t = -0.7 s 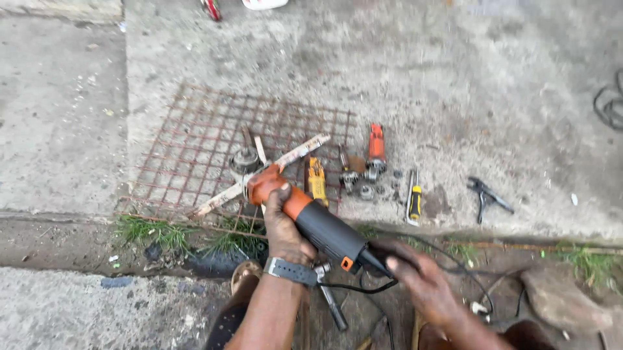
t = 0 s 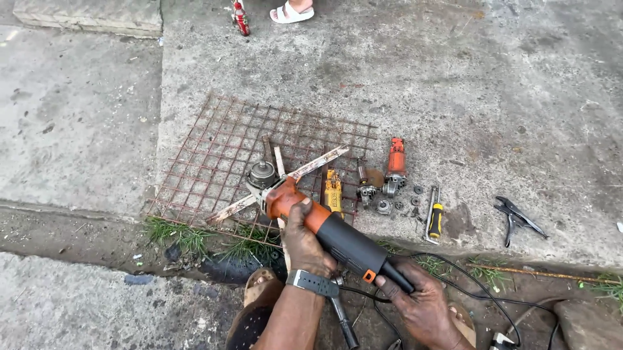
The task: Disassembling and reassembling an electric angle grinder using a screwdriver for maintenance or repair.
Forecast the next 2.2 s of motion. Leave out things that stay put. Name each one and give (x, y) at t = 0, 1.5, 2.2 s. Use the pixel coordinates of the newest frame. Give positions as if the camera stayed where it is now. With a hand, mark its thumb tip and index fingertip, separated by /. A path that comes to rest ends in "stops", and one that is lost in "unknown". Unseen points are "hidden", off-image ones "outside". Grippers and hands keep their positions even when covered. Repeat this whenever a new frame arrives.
large orange and black angle grinder: (317, 218) (340, 251) (355, 259)
left hand: (306, 204)/(308, 204) (351, 246)/(338, 226) (379, 275)/(361, 243)
right hand: (380, 285)/(381, 274) (383, 311)/(380, 296) (416, 255)/(413, 233)

